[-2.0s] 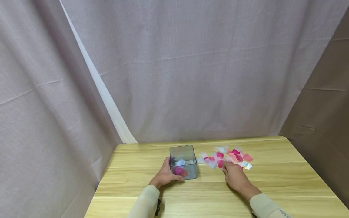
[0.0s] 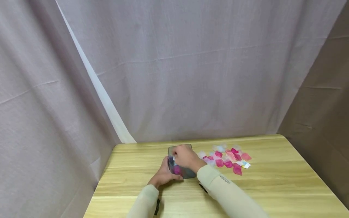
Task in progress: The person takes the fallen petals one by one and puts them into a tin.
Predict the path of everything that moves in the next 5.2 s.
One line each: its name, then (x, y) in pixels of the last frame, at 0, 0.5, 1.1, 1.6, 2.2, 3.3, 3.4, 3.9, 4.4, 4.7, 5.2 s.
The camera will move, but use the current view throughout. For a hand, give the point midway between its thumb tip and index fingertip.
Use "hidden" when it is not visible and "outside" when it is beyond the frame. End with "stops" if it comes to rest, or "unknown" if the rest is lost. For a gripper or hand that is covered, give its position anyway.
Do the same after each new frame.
magenta petal: (219, 163) (219, 163) (219, 163) (219, 163) (219, 163) (219, 163) (219, 163) (218, 162) (217, 161) (222, 157) (210, 150)
right hand: (183, 156) (182, 158) (180, 158) (180, 157) (180, 155) (213, 169) (218, 166) (227, 164) (226, 162) (226, 159) (217, 151)

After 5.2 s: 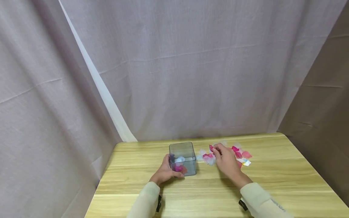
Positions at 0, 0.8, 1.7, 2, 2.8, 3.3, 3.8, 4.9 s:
magenta petal: (212, 148) (176, 152) (175, 156) (175, 157) (176, 160) stops
right hand: (218, 149) (183, 152) (182, 155) (181, 154) (181, 152) (181, 150) (184, 147) (213, 158)

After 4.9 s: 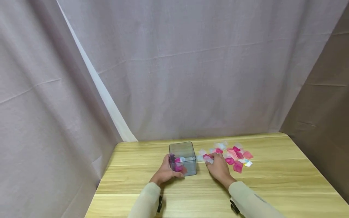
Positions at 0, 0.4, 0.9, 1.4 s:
pale pink petal: (209, 160) (207, 160) (210, 155) (213, 151)
right hand: (213, 158) (214, 159) (217, 155) (221, 147)

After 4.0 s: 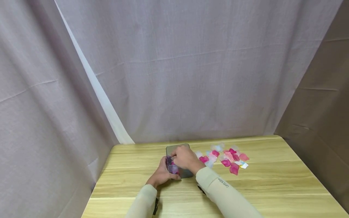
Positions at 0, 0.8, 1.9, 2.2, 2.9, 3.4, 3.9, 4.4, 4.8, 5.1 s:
white petal: (209, 163) (209, 163) (209, 164) (208, 164) (211, 160) (211, 159) (200, 155) (179, 152) (174, 156) (173, 157)
right hand: (179, 157) (178, 150) (212, 165) (214, 163) (217, 160) (217, 158) (207, 155) (186, 153) (180, 156) (180, 156)

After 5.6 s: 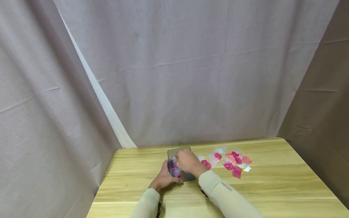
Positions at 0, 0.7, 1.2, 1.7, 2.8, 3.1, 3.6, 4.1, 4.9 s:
white petal: (198, 164) (198, 164) (198, 164) (198, 164) (198, 162) (199, 162) (199, 159) (197, 159) (176, 159)
right hand: (183, 160) (181, 157) (180, 156) (183, 186) (204, 163) (204, 163) (204, 158) (202, 157) (182, 157)

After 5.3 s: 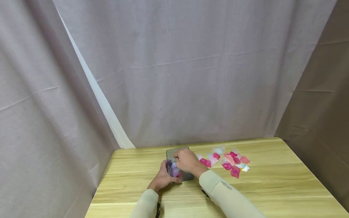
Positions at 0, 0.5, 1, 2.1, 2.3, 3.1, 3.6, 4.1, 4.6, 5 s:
deep pink petal: (208, 163) (208, 163) (208, 163) (208, 163) (208, 163) (207, 162) (209, 160) (210, 157) (206, 151) (196, 157)
right hand: (181, 157) (181, 160) (183, 161) (188, 186) (195, 183) (212, 163) (214, 160) (216, 156) (212, 150) (203, 154)

